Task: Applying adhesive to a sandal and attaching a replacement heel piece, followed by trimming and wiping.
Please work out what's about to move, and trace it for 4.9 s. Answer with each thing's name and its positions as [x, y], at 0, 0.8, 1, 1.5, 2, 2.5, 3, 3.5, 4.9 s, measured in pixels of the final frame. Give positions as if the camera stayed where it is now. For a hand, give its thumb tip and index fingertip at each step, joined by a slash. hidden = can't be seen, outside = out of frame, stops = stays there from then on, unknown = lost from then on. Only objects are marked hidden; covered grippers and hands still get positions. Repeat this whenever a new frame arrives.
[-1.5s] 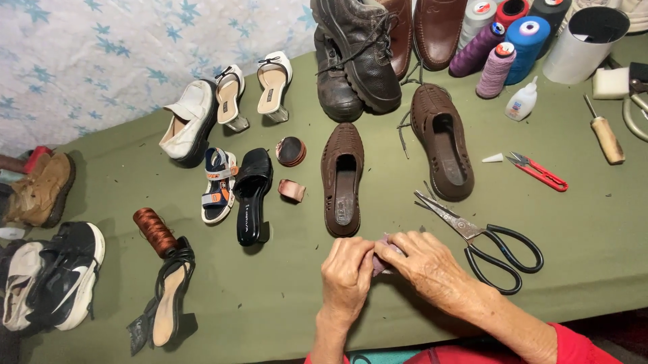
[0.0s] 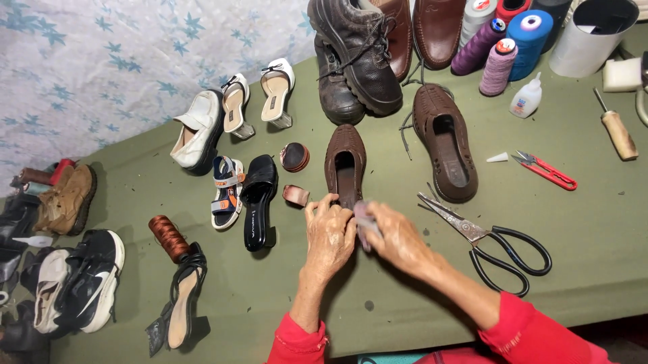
brown perforated slip-on shoe: [345, 176] [360, 199] [362, 209] [362, 219] [355, 226] [366, 218] [342, 235] [348, 242] [336, 167]
pale purple wiping cloth: [364, 225] [426, 201] [412, 157] [382, 158] [375, 170] [376, 175] [365, 181] [309, 242] [394, 228]
left hand: [353, 220]/[349, 222] [359, 230]/[357, 236] [356, 257]/[350, 266] [383, 230]/[366, 215] [354, 223]/[367, 212] [343, 216]/[365, 211] [341, 226]/[349, 228] [360, 230]/[358, 220] [302, 194]/[324, 189]
right hand: [361, 236]/[358, 220] [433, 209]/[431, 193] [421, 160]/[406, 141] [395, 149]/[382, 146] [383, 166]/[376, 165] [394, 170]/[384, 180] [382, 189]/[372, 190] [334, 240]/[308, 233] [401, 232]/[391, 216]

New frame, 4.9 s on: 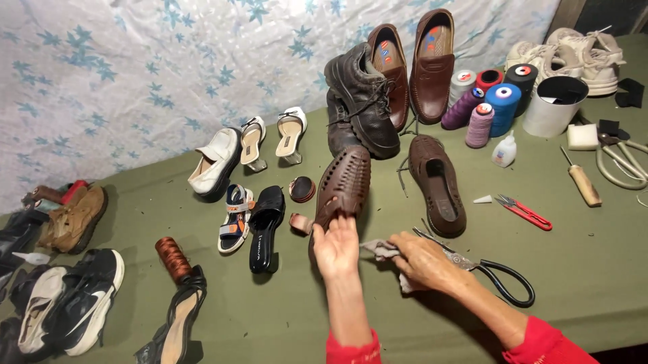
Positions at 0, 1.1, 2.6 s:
brown perforated slip-on shoe: [340, 197] [325, 196] [329, 212]
brown perforated slip-on shoe: [437, 185] [437, 185] [385, 223]
pale purple wiping cloth: [390, 257] [473, 205] [430, 165]
left hand: [309, 217]/[328, 217] [328, 201]/[342, 191] [386, 235]/[389, 232]
right hand: [396, 262]/[388, 246] [475, 211]/[480, 178] [443, 183]/[445, 154]

